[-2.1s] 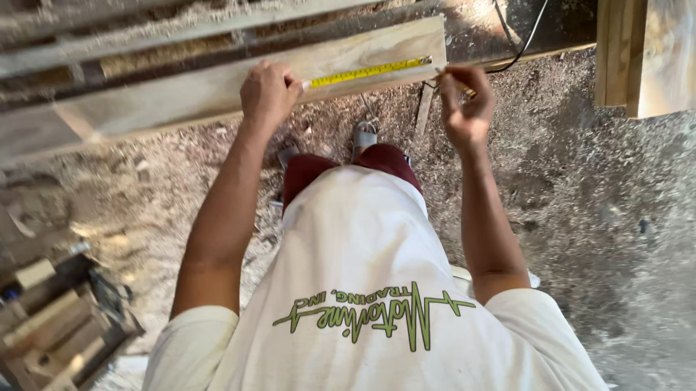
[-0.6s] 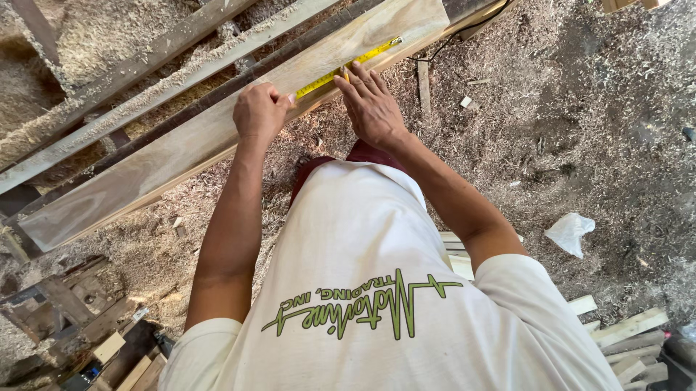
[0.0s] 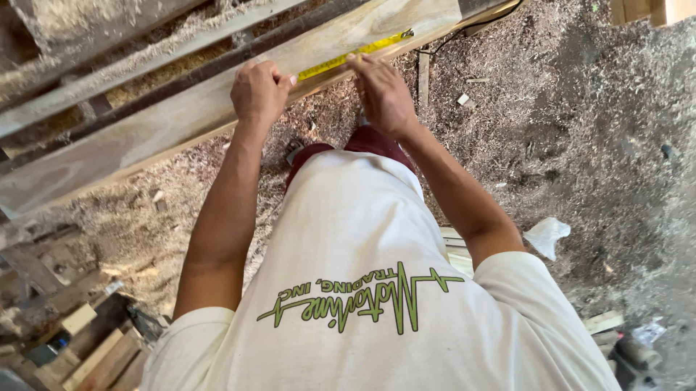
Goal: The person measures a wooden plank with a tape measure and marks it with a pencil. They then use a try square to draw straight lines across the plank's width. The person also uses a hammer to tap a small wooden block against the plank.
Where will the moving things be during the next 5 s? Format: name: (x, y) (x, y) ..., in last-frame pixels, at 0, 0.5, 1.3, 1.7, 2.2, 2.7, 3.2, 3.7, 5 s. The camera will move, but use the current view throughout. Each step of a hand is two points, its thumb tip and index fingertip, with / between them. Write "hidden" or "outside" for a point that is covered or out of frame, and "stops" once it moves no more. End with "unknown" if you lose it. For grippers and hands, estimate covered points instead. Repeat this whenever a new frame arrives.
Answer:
short yellow pencil: (358, 60) (400, 61) (396, 55) (428, 42) (451, 23) (442, 26) (424, 33) (396, 55) (367, 59)
right hand: (359, 80)/(352, 59) (390, 57)/(391, 59) (386, 55)/(389, 57) (416, 31)/(412, 30) (434, 22)/(434, 17) (423, 25)/(424, 23) (416, 38)/(413, 45) (386, 55)/(390, 55) (354, 61)/(354, 60)

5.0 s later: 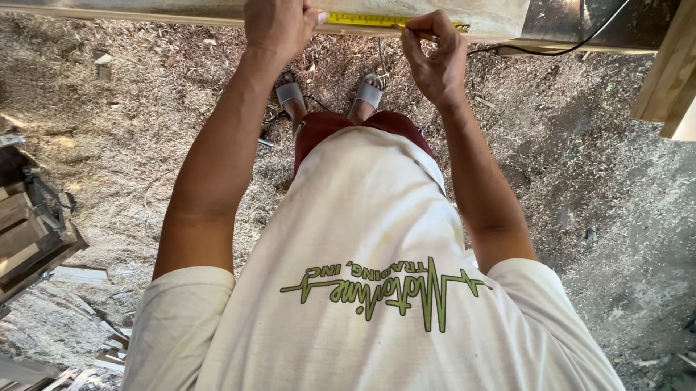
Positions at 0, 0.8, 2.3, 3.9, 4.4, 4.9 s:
yellow tape measure: (383, 21) (381, 22) (425, 28) (369, 30) (345, 19) (350, 31)
short yellow pencil: (422, 35) (410, 34) (465, 45) (420, 44) (377, 25) hidden
right hand: (407, 30)/(408, 30) (404, 33)/(406, 34) (452, 38)/(455, 42) (414, 40)/(415, 40) (365, 27)/(366, 29) (361, 54)/(365, 53)

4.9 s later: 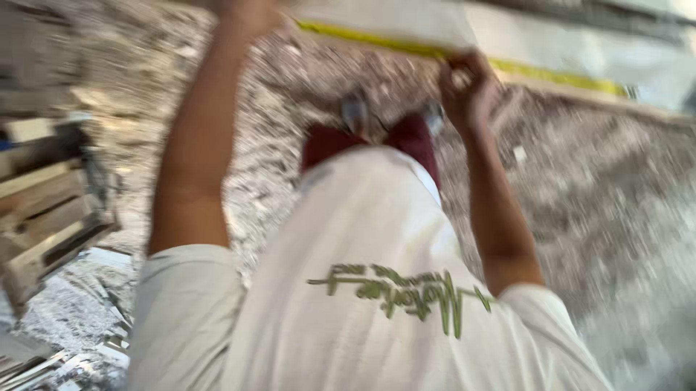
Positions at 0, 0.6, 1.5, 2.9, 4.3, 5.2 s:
yellow tape measure: (440, 52) (435, 29) (467, 54) (459, 50) (458, 55) (400, 40)
short yellow pencil: hidden hidden (430, 60) (391, 52) (407, 52) (424, 48)
left hand: (294, 25)/(282, 9) (275, 12)/(255, 2) (297, 21)/(272, 4) (307, 31)/(275, 5) outside (211, 13)/outside
right hand: (447, 75)/(452, 75) (430, 61)/(439, 63) (421, 52)/(422, 53) (382, 46)/(383, 47) (392, 33)/(396, 35) (411, 44)/(413, 47)

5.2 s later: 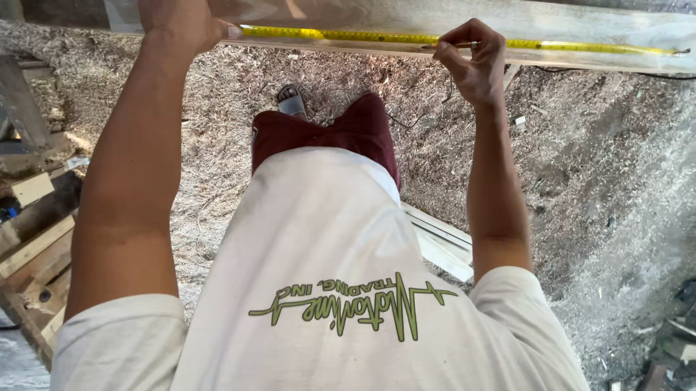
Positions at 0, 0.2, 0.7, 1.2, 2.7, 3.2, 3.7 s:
yellow tape measure: (430, 40) (443, 39) (469, 35) (452, 40) (454, 40) (447, 29) (425, 24)
short yellow pencil: (455, 46) (437, 45) (438, 43) (440, 42) (372, 44) (344, 39) (342, 27)
left hand: (237, 32)/(203, 14) (251, 33)/(222, 19) (255, 42)/(227, 20) (260, 33)/(235, 29) (268, 34)/(244, 25) (266, 32)/(242, 22) (220, 34)/(188, 15)
right hand: (441, 42)/(443, 46) (423, 41)/(426, 44) (421, 41)/(425, 45) (425, 44)/(426, 45) (361, 40)/(363, 41) (334, 34)/(335, 35) (331, 31)/(331, 35)

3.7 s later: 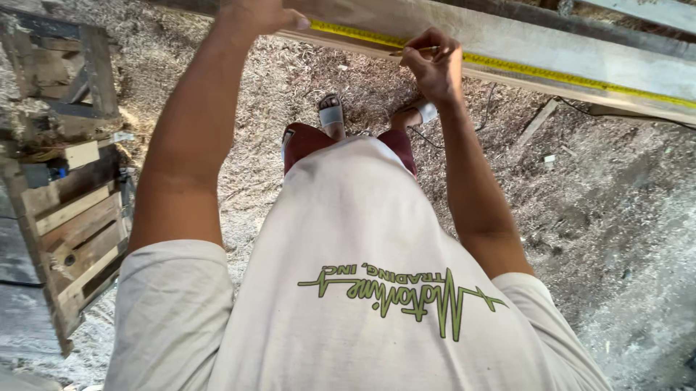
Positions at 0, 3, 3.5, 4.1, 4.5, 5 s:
yellow tape measure: (495, 64) (436, 39) (429, 52) (414, 55) (410, 45) (410, 68)
short yellow pencil: (420, 51) (376, 3) (330, 34) (330, 42) (330, 46) (303, 67)
right hand: (409, 52)/(408, 55) outside (321, 37)/(324, 41) (322, 42)/(324, 44) (324, 44)/(324, 45) (294, 71)/(294, 70)

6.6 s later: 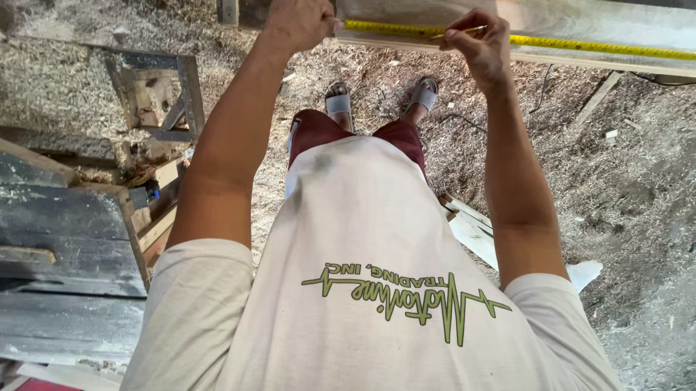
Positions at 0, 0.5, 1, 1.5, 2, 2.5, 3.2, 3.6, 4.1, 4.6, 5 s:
yellow tape measure: (517, 40) (520, 36) (521, 34) (511, 30) (513, 22) (499, 17) (495, 23) (488, 15) (490, 15) (497, 14) (507, 22)
short yellow pencil: (461, 32) (462, 25) (462, 18) (462, 10) (405, 26) (392, 34) (386, 21) (379, 20) (380, 19) (384, 16) (397, 17)
right hand: (451, 33)/(452, 32) (448, 21)/(447, 22) (448, 15)/(458, 22) (438, 6)/(453, 17) (391, 26)/(394, 25) (382, 28)/(384, 29) (370, 15)/(373, 16) (364, 19)/(366, 20) (364, 21)/(367, 24) (367, 19)/(369, 21) (381, 17)/(384, 19)

